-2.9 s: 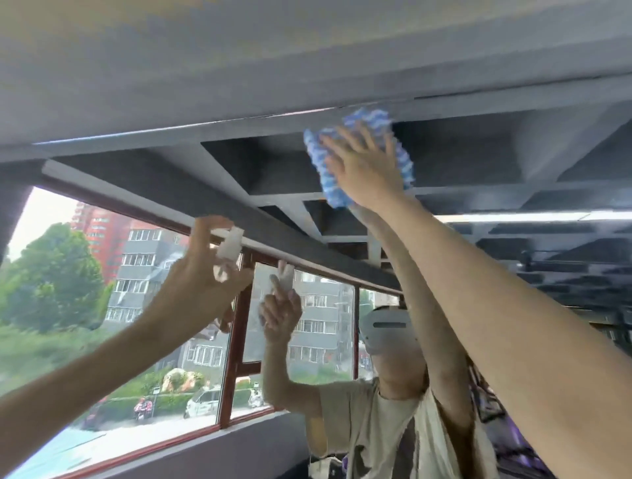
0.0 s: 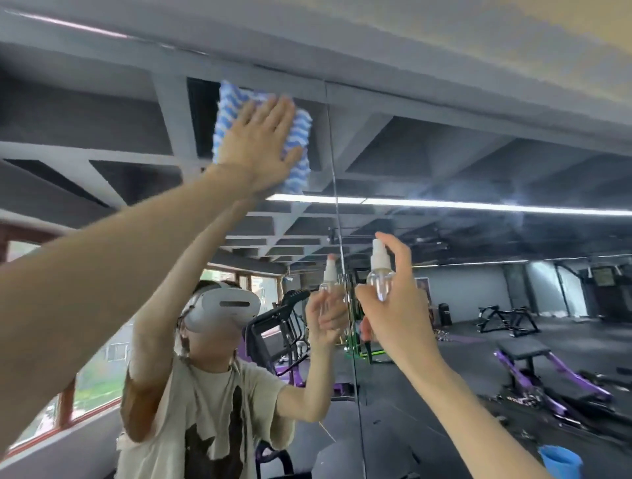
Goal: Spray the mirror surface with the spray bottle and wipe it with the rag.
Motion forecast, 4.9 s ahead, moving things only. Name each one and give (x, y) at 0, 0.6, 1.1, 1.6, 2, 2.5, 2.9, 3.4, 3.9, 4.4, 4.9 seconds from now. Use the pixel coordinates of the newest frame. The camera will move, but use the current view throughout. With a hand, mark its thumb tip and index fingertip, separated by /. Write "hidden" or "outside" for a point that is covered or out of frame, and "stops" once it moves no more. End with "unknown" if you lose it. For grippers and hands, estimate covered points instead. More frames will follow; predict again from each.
blue and white striped rag: (262, 138) (407, 180) (403, 152) (472, 186) (531, 280) (478, 316) (275, 215) (5, 329) (157, 465) outside outside
small clear spray bottle: (379, 279) (500, 264) (538, 287) (578, 262) (625, 244) (567, 302) (440, 376) outside outside outside outside
left hand: (302, 142)/(284, 98) (445, 192)/(439, 160) (433, 155)/(423, 120) (505, 197)/(502, 170) (555, 301)/(566, 283) (512, 343)/(523, 314) (313, 233)/(309, 189) (56, 359)/(84, 286) outside/(241, 460) outside outside
right hand: (359, 286)/(372, 233) (479, 270)/(495, 223) (516, 293)/(531, 251) (561, 267)/(576, 232) (605, 250)/(627, 212) (545, 307)/(564, 266) (417, 379)/(439, 326) outside/(237, 478) outside outside outside

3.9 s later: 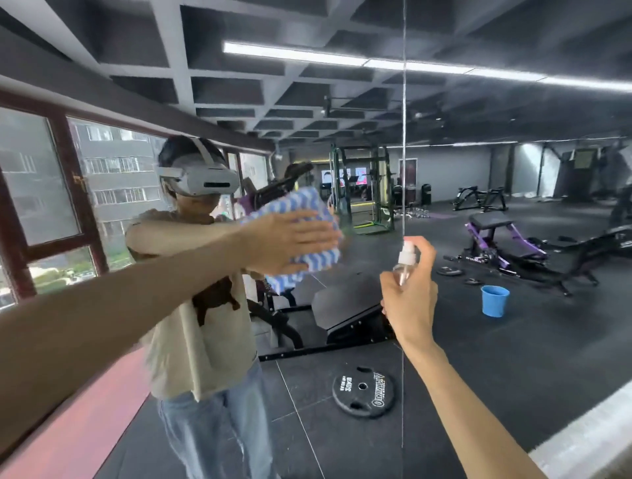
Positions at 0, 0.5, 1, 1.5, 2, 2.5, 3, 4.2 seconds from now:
blue and white striped rag: (292, 238) (327, 298) (363, 308) (323, 413) (319, 405) (366, 367) (369, 392) (401, 398)
small clear spray bottle: (404, 273) (418, 287) (432, 320) (399, 437) (408, 461) (439, 427) (400, 384) (339, 423)
left hand: (316, 266)/(344, 235) (334, 322)/(358, 300) (376, 328)/(397, 301) (345, 426)/(353, 396) (343, 412)/(338, 379) (391, 379)/(394, 349) (411, 389)/(396, 392) (357, 412)/(346, 418)
right hand: (389, 276)/(401, 242) (405, 292)/(416, 258) (416, 321)/(431, 291) (388, 434)/(398, 415) (395, 455)/(407, 442) (426, 421)/(444, 408) (385, 387)/(400, 372) (387, 393)/(400, 374)

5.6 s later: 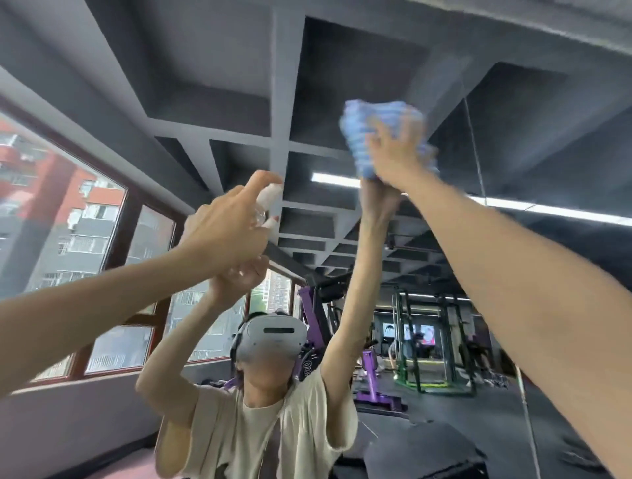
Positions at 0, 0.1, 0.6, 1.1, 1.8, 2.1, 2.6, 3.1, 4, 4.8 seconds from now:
blue and white striped rag: (387, 141) (421, 141) (344, 161) (248, 186) (169, 294) (159, 291) (124, 248) (262, 246) (398, 217) (310, 255)
small clear spray bottle: (259, 215) (244, 199) (212, 230) (102, 218) (133, 249) (143, 274) (256, 257) (382, 283) (467, 264) (456, 464)
left hand: (270, 218)/(279, 172) (258, 207)/(266, 157) (231, 228)/(225, 197) (126, 224)/(119, 178) (166, 225)/(139, 226) (160, 232)/(139, 237) (156, 261)/(163, 240) (281, 280)/(296, 228) (421, 234)/(435, 202) (337, 287)/(341, 241)
right hand: (369, 135)/(375, 119) (402, 134)/(414, 122) (325, 162)/(323, 141) (224, 193)/(221, 170) (165, 277)/(162, 228) (134, 284)/(165, 218) (233, 270)/(264, 208) (360, 285)/(384, 231) (448, 271)/(457, 219) (428, 470)/(427, 404)

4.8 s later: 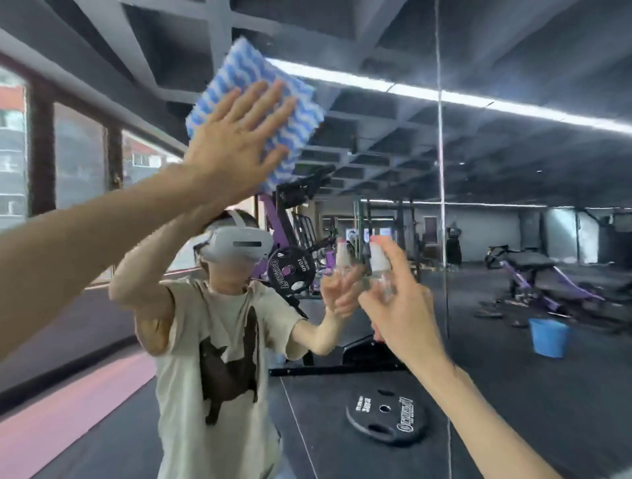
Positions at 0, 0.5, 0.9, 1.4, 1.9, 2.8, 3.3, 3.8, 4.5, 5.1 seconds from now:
blue and white striped rag: (255, 115) (203, 266) (299, 322) (359, 379) (337, 407) (312, 315) (261, 393) (247, 392) (170, 437) outside
small clear spray bottle: (382, 279) (343, 381) (372, 409) (418, 422) (380, 422) outside outside outside outside outside
left hand: (285, 147)/(288, 101) (227, 288)/(238, 249) (316, 357)/(329, 313) (379, 414)/(389, 370) (365, 393)/(368, 370) outside/(177, 463) outside outside outside outside
right hand: (362, 289)/(363, 238) (327, 381)/(334, 334) (360, 413)/(370, 366) (399, 422)/(414, 377) (370, 445)/(387, 394) (274, 333)/(273, 290) (219, 421)/(217, 374) (202, 427)/(197, 378) (126, 477)/(109, 439) outside

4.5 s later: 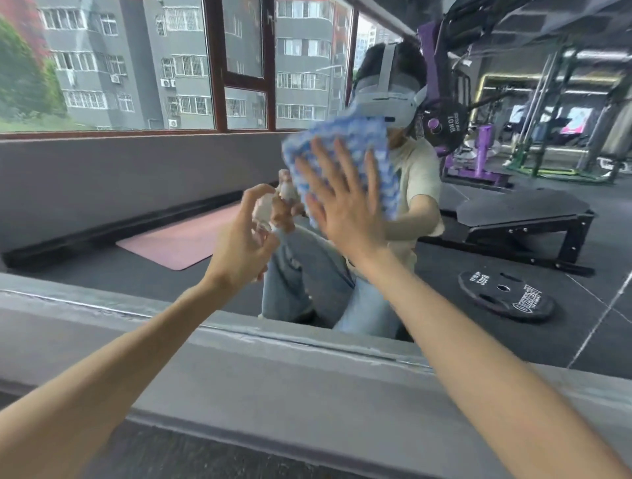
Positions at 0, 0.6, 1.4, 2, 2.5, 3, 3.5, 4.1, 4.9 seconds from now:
blue and white striped rag: (343, 170) (404, 316) (544, 317) (334, 286) (210, 200) (99, 64) (104, 53) (34, 144) (86, 189)
small clear spray bottle: (261, 219) (373, 263) (401, 255) (248, 223) (87, 216) outside outside outside outside
left hand: (269, 230)/(276, 192) (369, 270)/(398, 233) (399, 273)/(423, 230) (267, 228)/(257, 203) (100, 228)/(95, 168) outside outside outside outside
right hand: (310, 191)/(303, 152) (407, 338)/(368, 327) (550, 286)/(565, 295) (345, 308)/(312, 298) (207, 223)/(192, 214) (73, 96)/(64, 71) (77, 85)/(81, 57) (35, 169)/(15, 160) (87, 210)/(57, 198)

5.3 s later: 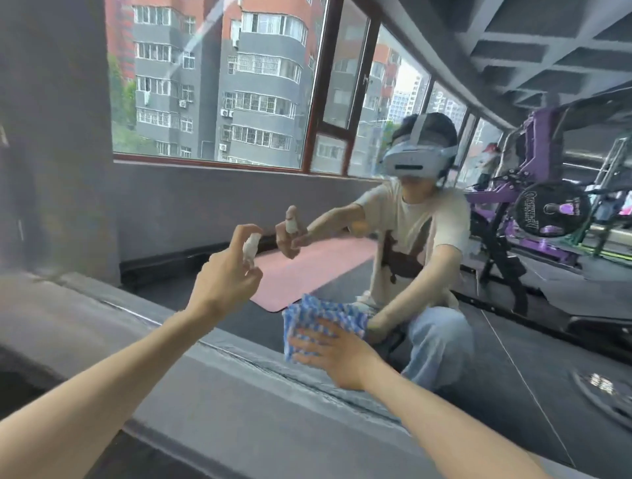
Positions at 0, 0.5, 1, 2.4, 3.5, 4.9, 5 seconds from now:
blue and white striped rag: (325, 331) (274, 317) (197, 231) (215, 184) (107, 97) (84, 104) (85, 107)
small clear spray bottle: (248, 253) (178, 264) (147, 239) (120, 208) outside (107, 90) (118, 93)
left hand: (248, 268)/(257, 234) (178, 276)/(187, 246) (153, 251)/(155, 222) (127, 217)/(127, 184) outside (78, 86)/(82, 83) (83, 91)/(82, 81)
right hand: (343, 365)/(311, 354) (289, 351)/(272, 341) (175, 259)/(155, 236) (195, 211)/(188, 188) (85, 122)/(80, 105) (99, 98)/(94, 45) (111, 96)/(106, 52)

